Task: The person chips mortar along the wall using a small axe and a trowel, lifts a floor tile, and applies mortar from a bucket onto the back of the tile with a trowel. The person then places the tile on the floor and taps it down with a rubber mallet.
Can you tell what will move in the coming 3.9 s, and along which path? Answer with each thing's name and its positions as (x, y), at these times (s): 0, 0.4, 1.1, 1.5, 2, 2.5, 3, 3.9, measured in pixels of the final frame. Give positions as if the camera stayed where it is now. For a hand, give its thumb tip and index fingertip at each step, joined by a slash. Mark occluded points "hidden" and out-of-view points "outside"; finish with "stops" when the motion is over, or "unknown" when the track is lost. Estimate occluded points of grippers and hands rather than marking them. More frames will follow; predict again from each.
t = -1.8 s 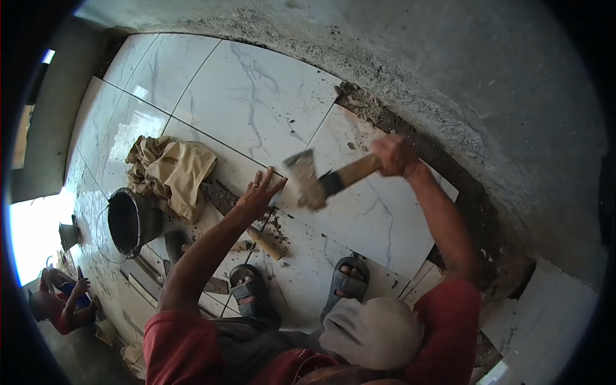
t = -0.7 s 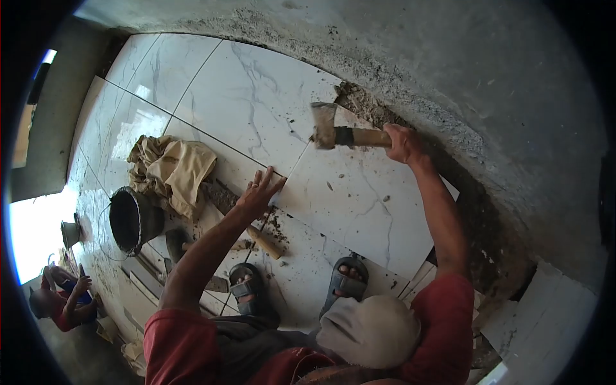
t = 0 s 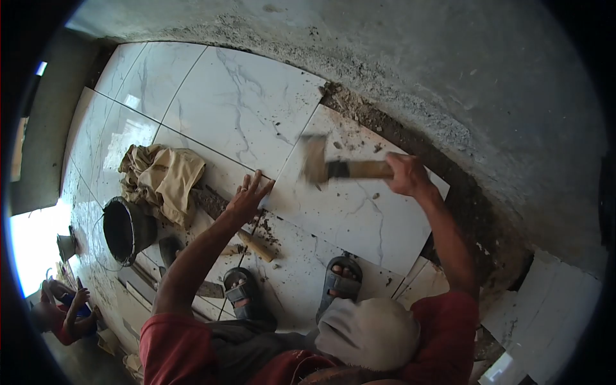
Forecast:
small axe with wooden handle: (344, 169) (341, 162) (352, 139) (377, 149) (394, 182) (392, 135) (375, 176) (376, 121)
right hand: (390, 171)/(388, 163) (384, 163)/(384, 155) (405, 159)/(408, 152) (416, 172)/(416, 162) (420, 182)/(418, 172) (431, 163)/(432, 156) (415, 174)/(411, 164) (411, 154)/(413, 140)

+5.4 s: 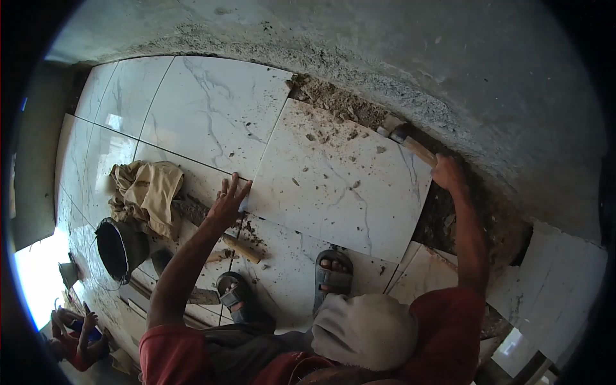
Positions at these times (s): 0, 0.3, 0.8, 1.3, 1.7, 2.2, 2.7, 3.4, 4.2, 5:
small axe with wooden handle: (402, 138) (392, 131) (372, 140) (343, 192) (337, 192) (359, 112) (332, 133) (329, 136) (395, 180) (419, 141)
right hand: (437, 170)/(438, 159) (422, 160)/(419, 150) (418, 161)/(419, 157) (396, 158)/(390, 151) (380, 159)/(375, 156) (396, 136)/(394, 131) (388, 135)/(385, 126) (384, 139)/(384, 133) (432, 176)/(430, 168) (450, 167)/(450, 161)

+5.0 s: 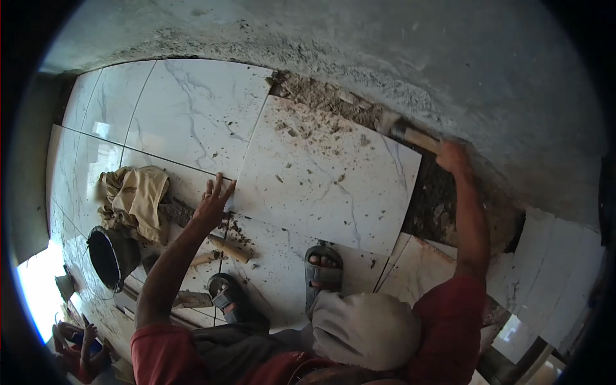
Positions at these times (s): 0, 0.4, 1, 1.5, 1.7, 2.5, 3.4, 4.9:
small axe with wooden handle: (403, 131) (407, 132) (371, 178) (394, 134) (368, 180) (387, 122) (346, 155) (381, 130)
right hand: (436, 156)/(436, 150) (437, 158)/(435, 149) (415, 159)/(410, 151) (439, 153)/(439, 147) (413, 165)/(409, 156) (421, 154)/(419, 146) (407, 151)/(405, 143) (425, 155)/(424, 146)

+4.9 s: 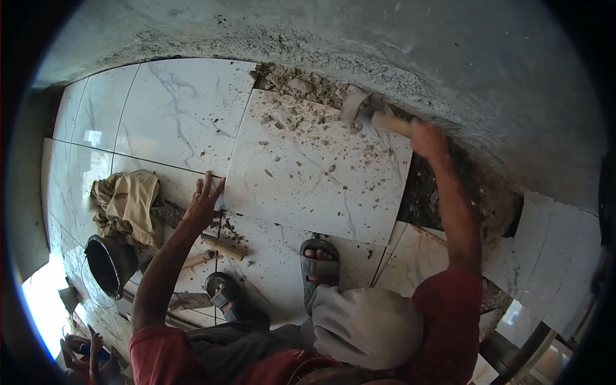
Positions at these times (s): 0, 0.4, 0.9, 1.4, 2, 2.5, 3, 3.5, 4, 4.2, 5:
small axe with wooden handle: (371, 117) (378, 113) (385, 115) (375, 174) (414, 158) (423, 142) (428, 173) (429, 137) (412, 158) (423, 130) (405, 145)
right hand: (417, 141)/(416, 132) (420, 144)/(420, 134) (428, 138)/(427, 130) (428, 174)/(424, 165) (446, 165)/(441, 156) (466, 166)/(464, 155) (463, 170)/(457, 157) (467, 163)/(465, 152) (464, 163)/(459, 155) (465, 154)/(463, 145) (454, 159)/(453, 150)

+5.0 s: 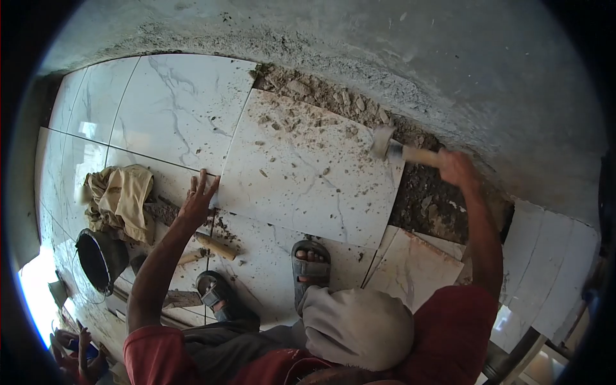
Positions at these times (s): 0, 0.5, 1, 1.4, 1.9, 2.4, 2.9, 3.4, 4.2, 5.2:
small axe with wooden handle: (399, 151) (398, 155) (400, 131) (390, 153) (382, 161) (404, 131) (389, 153) (405, 134) (390, 148) (384, 137)
right hand: (447, 166)/(446, 157) (442, 160)/(440, 155) (446, 158)/(443, 149) (441, 169)/(439, 160) (426, 162)/(420, 149) (444, 156)/(442, 147) (432, 165)/(428, 153) (441, 163)/(439, 155) (429, 168)/(426, 155) (434, 158)/(431, 148)

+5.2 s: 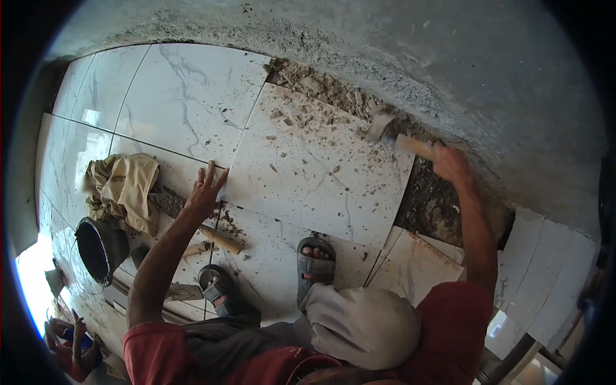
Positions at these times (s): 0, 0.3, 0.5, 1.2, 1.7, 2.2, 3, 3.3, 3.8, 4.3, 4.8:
small axe with wooden handle: (395, 139) (401, 134) (404, 141) (426, 162) (301, 203) (292, 203) stops
trowel with wooden handle: (175, 206) (175, 206) (175, 206) (175, 206) (175, 206) (175, 206) (242, 99) (344, 124) (306, 168) (393, 180) (271, 108)
left hand: (211, 201)/(228, 171) (211, 202)/(228, 172) (215, 204)/(228, 170) (215, 204)/(228, 171) (209, 199)/(219, 175) (161, 182)/(160, 171) (220, 222)/(229, 185) (219, 215)/(230, 183) (222, 209)/(231, 181) (217, 210)/(229, 181) (214, 213)/(230, 182)
right hand: (442, 162)/(440, 152) (439, 165)/(438, 155) (447, 164)/(441, 153) (437, 206)/(443, 199) (321, 236)/(335, 226) (222, 265)/(210, 237) (247, 125)/(248, 125) (357, 147)/(353, 145) (326, 205)/(331, 183) (392, 196)/(397, 187) (288, 128)/(293, 118)

